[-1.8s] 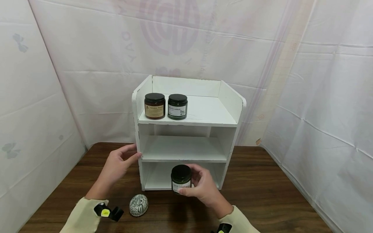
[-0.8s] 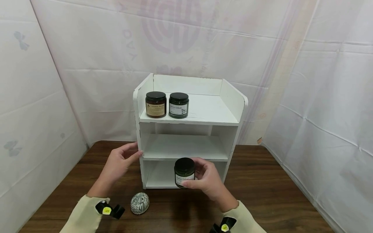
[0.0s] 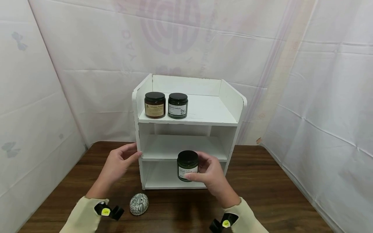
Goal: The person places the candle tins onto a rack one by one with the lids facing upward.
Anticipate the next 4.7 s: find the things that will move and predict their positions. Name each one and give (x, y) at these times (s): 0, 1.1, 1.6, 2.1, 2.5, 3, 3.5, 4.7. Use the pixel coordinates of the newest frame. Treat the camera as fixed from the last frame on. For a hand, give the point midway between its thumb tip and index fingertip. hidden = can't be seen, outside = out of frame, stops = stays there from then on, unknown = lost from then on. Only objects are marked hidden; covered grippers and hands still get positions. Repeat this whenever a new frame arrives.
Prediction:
dark green candle jar with white label: (188, 166) (190, 154) (191, 149) (192, 143) (194, 140) (196, 135) (197, 132) (201, 115)
right hand: (181, 166) (182, 154) (183, 149) (186, 142) (187, 138) (189, 134) (191, 130) (196, 113)

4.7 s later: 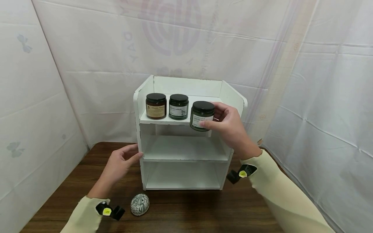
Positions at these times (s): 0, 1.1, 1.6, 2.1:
dark green candle jar with white label: (202, 116) (200, 108) (200, 107) hidden
right hand: (196, 114) (195, 107) (195, 106) unknown

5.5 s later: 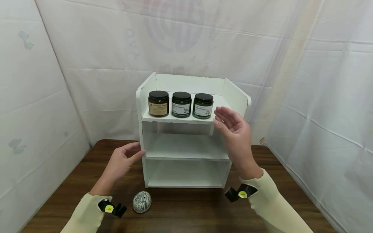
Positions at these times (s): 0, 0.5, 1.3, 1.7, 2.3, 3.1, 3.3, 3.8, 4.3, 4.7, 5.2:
right hand: (212, 115) (203, 134) (178, 164) (165, 180) (151, 194) (138, 199) (136, 199) (133, 200) stops

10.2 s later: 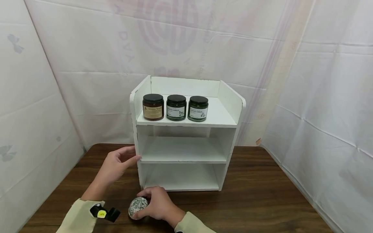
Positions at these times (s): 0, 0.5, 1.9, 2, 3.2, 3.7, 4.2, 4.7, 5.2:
round leaf-patterned candle tin: (138, 208) (140, 206) (142, 204) (142, 204) (145, 199) (148, 193) (150, 193) (150, 191) (151, 187)
right hand: (129, 208) (131, 206) (134, 205) (134, 204) (141, 200) (141, 192) (144, 192) (145, 190) (146, 188)

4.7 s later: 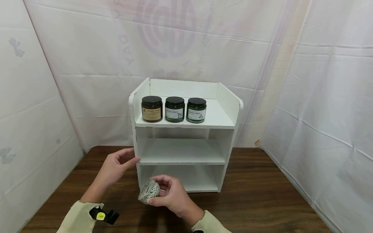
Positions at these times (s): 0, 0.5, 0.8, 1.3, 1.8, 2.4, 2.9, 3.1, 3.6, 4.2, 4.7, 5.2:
round leaf-patterned candle tin: (149, 192) (150, 188) (151, 187) (152, 185) (154, 184) (155, 183) (158, 179) (159, 176) (165, 170) (173, 162) (178, 158) (183, 154)
right hand: (144, 191) (145, 189) (145, 187) (147, 185) (149, 186) (149, 183) (152, 178) (154, 176) (160, 170) (168, 162) (172, 158) (178, 153)

